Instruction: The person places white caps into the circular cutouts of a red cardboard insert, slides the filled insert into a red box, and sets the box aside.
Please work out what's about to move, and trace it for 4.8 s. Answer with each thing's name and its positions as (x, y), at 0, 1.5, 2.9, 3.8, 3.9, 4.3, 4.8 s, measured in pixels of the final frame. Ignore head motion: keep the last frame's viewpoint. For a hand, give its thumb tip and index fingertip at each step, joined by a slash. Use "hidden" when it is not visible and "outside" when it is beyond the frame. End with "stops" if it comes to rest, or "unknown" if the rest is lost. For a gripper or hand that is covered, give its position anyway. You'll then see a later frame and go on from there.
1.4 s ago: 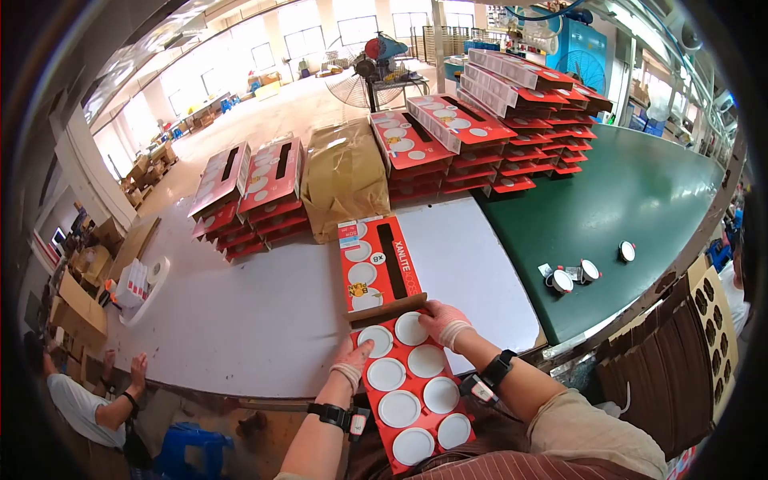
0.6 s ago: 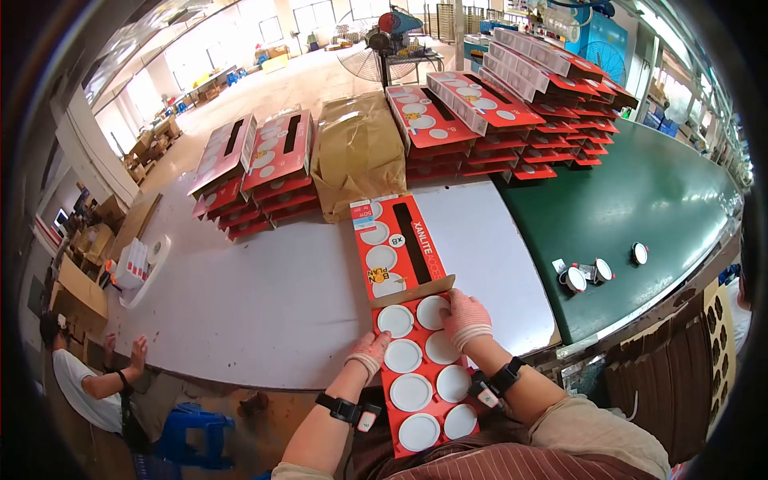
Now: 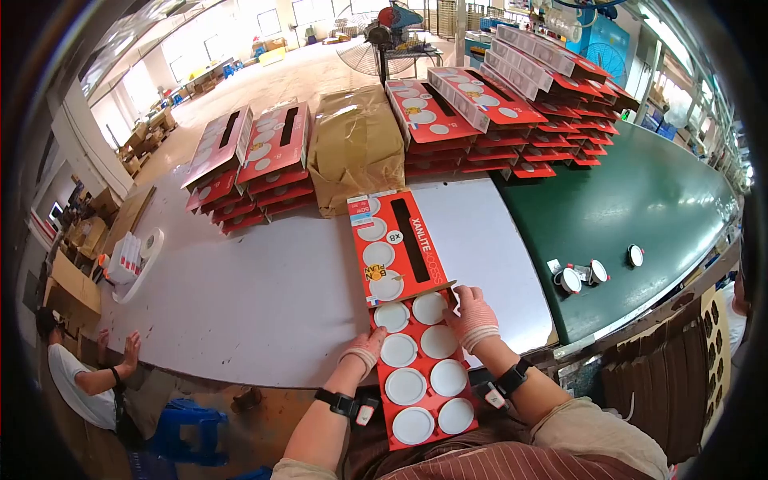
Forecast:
red cardboard insert filled with white caps: (420, 365) (418, 369) (417, 363) (415, 362) (414, 360) (416, 355) (410, 332)
left hand: (383, 324)/(373, 333) (373, 326)/(371, 342) (378, 320)/(371, 340) (375, 319)/(367, 338) (372, 318)/(365, 336) (382, 340)/(371, 355) (391, 348)/(381, 353)
right hand: (447, 312)/(457, 290) (444, 317)/(441, 321) (443, 296)/(448, 320) (439, 302)/(442, 305) (439, 306)/(444, 316) (442, 327)/(453, 332) (439, 312)/(445, 323)

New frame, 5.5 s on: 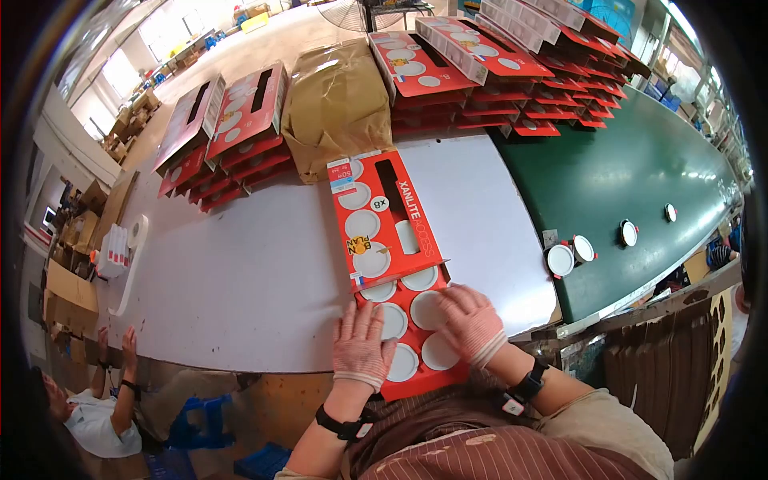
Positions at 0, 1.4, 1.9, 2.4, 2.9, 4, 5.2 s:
red cardboard insert filled with white caps: (408, 312) (406, 304) (399, 302) (396, 291) (379, 315) (371, 321) (365, 331)
red Xanlite box: (382, 216) (382, 216) (377, 218) (375, 217) (386, 234) (395, 244) (398, 251)
left hand: (392, 338)/(376, 306) (397, 393)/(388, 385) (387, 378)/(387, 374) (378, 357)/(382, 350) (332, 363)/(333, 356) (344, 358)/(310, 334) (349, 339)/(327, 315)
right hand: (439, 326)/(442, 294) (461, 265)/(459, 249) (437, 276)/(428, 266) (435, 269)/(429, 262) (423, 306)/(420, 299) (440, 262)/(435, 251) (424, 250)/(441, 244)

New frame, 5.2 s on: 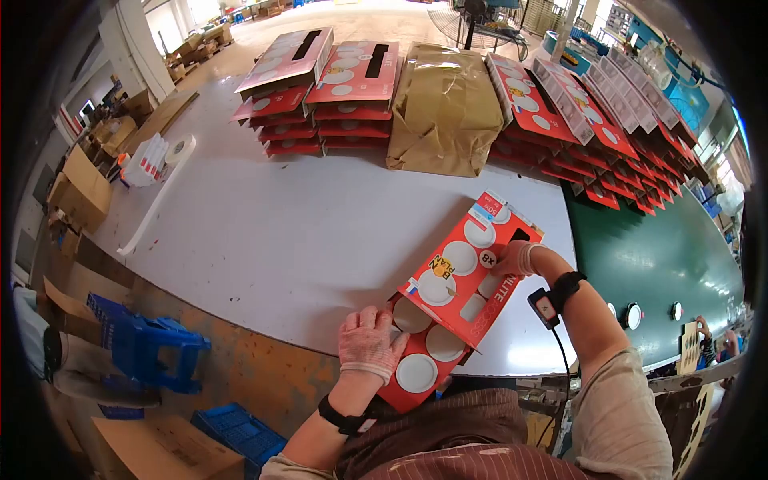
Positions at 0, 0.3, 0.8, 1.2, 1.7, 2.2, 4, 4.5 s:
red cardboard insert filled with white caps: (424, 334) (424, 335) (407, 349) (403, 344) (401, 339) (396, 341) hidden hidden
left hand: (403, 338)/(389, 307) (404, 337)/(393, 304) (374, 377)/(338, 350) (382, 372)/(344, 338) (445, 382)/(448, 353) (449, 380)/(445, 355) unknown
right hand: (492, 273)/(505, 273) (493, 272)/(505, 273) (518, 228)/(521, 216) (519, 245)/(515, 235) (520, 237)/(524, 230) (520, 236)/(525, 229) unknown

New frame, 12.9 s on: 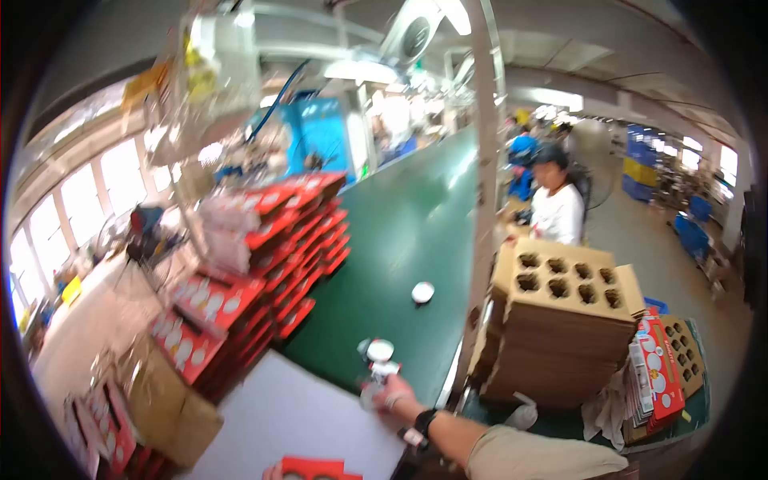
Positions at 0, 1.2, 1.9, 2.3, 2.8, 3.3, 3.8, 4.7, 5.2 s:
red cardboard insert with open cutouts: (314, 470) outside outside outside outside outside outside outside outside
white round cap: (373, 394) outside outside outside outside (309, 477) (304, 474) (323, 458) outside
left hand: outside/(282, 468) outside outside outside outside outside outside outside outside
right hand: (376, 397)/(384, 384) outside outside outside outside (310, 474)/(311, 467) (305, 469)/(306, 460) (326, 452)/(328, 450) (314, 477)/(307, 452)

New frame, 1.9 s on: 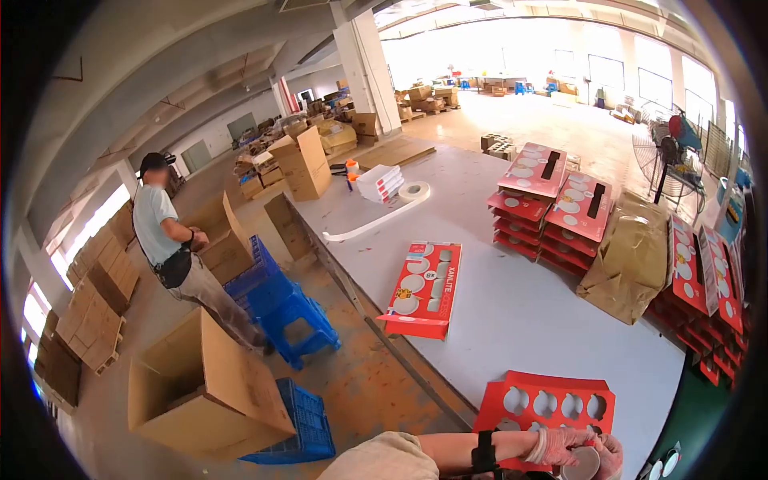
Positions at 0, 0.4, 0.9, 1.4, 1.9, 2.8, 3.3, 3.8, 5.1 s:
red cardboard insert with open cutouts: (546, 418) (546, 418) (546, 418) (547, 420) (556, 426) (539, 423) (554, 430) (567, 428) (597, 396)
white round cap: (581, 463) (583, 446) (586, 435) (612, 428) (604, 417) (597, 427) (602, 432) (600, 433) (626, 406)
white round cap: (654, 470) (654, 470) (654, 470) (654, 470) (654, 470) (654, 470) (654, 470) (654, 470) (604, 448)
left hand: (574, 466)/(593, 446) (573, 448)/(591, 431) (579, 443)/(589, 425) (578, 408)/(572, 403) (587, 418)/(584, 412) (589, 429)/(586, 426) (591, 433)/(583, 434) (590, 430)/(582, 427) (608, 449)/(626, 430)
right hand: (594, 445)/(589, 440) (613, 432)/(605, 427) (589, 445)/(591, 436) (617, 429)/(616, 427) (610, 419)/(613, 417) (603, 429)/(605, 430) (607, 430)/(622, 418) (618, 439)/(633, 430) (612, 456)/(624, 443)

